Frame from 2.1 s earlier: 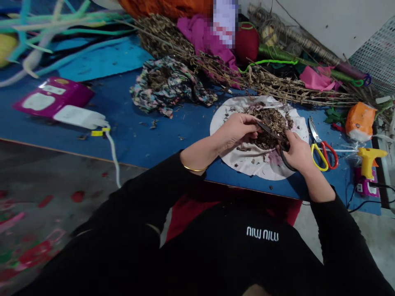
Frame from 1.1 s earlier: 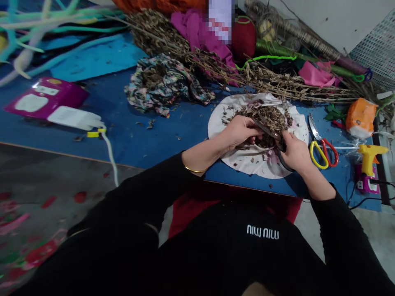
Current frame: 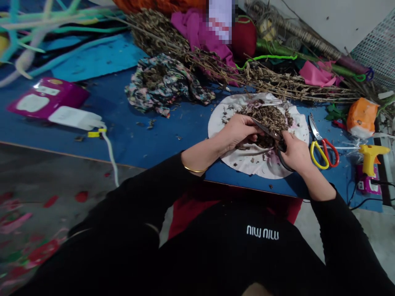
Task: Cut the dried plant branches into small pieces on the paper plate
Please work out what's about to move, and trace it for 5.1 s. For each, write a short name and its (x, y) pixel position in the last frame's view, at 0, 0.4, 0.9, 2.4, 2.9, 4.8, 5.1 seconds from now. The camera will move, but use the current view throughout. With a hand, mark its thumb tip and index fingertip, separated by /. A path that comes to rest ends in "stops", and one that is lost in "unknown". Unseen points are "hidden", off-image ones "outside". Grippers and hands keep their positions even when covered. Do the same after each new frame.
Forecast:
black-handled scissors: (276, 138) (275, 139) (274, 139) (305, 125) (294, 128) (300, 142) (300, 142)
light pink fabric piece: (317, 75) (317, 75) (317, 75) (317, 75) (317, 75) (317, 75) (324, 80)
left hand: (265, 130)/(263, 132) (266, 132)/(262, 134) (268, 133)/(261, 135) (282, 147)/(287, 130) (260, 150)/(264, 129) (308, 80)/(308, 81) (308, 82)/(304, 80)
right hand: (277, 147)/(279, 136) (277, 148)/(278, 136) (277, 146)/(278, 136) (295, 134)/(301, 115) (287, 137)/(297, 120) (324, 99)/(324, 95) (301, 105)/(303, 100)

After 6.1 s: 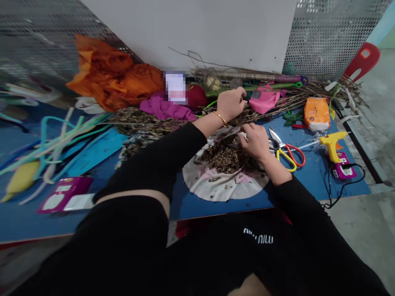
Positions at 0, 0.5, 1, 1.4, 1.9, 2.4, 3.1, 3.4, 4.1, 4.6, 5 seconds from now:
long dried leafy branch: hidden (246, 118) (243, 104) (233, 91) (246, 92) (259, 122) (203, 148) (170, 156) (167, 158) (201, 149) (208, 151)
left hand: (245, 102)/(245, 98) (241, 119)/(240, 119) (237, 104)/(238, 108) (222, 92)/(224, 97) (233, 98)/(238, 102) (247, 127)/(251, 124) (174, 162)/(186, 164) (130, 163)/(151, 168) (165, 152)/(177, 155) (194, 139)/(208, 148) (211, 145)/(205, 126)
right hand: (239, 134)/(240, 132) (235, 143)/(235, 143) (239, 136)/(240, 137) (249, 123)/(247, 122) (265, 121)/(268, 115) (272, 142)/(287, 121) (257, 141)/(253, 134) (234, 124)/(236, 114) unknown

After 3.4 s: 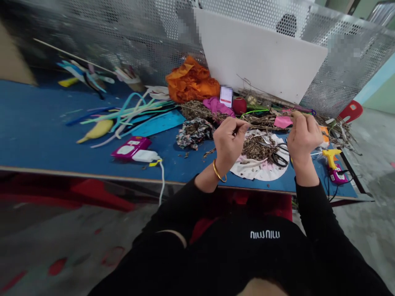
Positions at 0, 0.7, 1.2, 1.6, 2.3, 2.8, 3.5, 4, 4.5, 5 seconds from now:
black-handled scissors: (275, 152) (275, 152) (275, 152) (275, 152) (274, 151) (275, 147) (273, 146) (269, 149) (269, 151) (268, 155)
long dried leafy branch: (256, 127) (262, 124) (262, 130) (252, 138) (223, 144) (223, 148) (218, 148) (219, 148) (222, 150) (222, 153)
left hand: (247, 122)/(246, 130) (259, 123)/(257, 127) (265, 123)/(263, 132) (259, 133)/(257, 122) (250, 142)/(254, 141) (252, 144)/(255, 146) (245, 139)/(248, 140) (248, 142)/(250, 144) (249, 144)/(250, 148) (251, 147)/(249, 155)
right hand: (293, 117)/(288, 116) (293, 97)/(283, 94) (291, 106)/(284, 110) (281, 120)/(279, 127) (279, 157)/(278, 145) (280, 153)/(278, 143) (269, 154)/(272, 146) (267, 155)/(269, 148) (266, 156)/(268, 149) (270, 160)/(269, 151)

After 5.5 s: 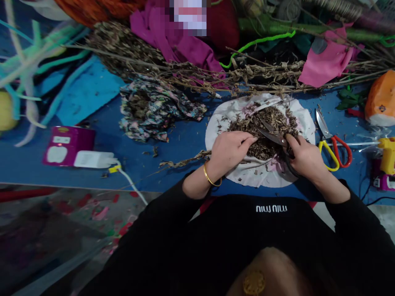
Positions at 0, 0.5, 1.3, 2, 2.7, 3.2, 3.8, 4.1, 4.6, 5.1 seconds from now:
left hand: (254, 137)/(251, 148) (257, 139)/(243, 153) (255, 138)/(250, 149) (253, 136)/(253, 143) (256, 139)/(247, 151) (255, 140)/(243, 152) (256, 138)/(247, 150) (254, 137)/(252, 146) (256, 138)/(249, 151) (254, 139)/(254, 150)

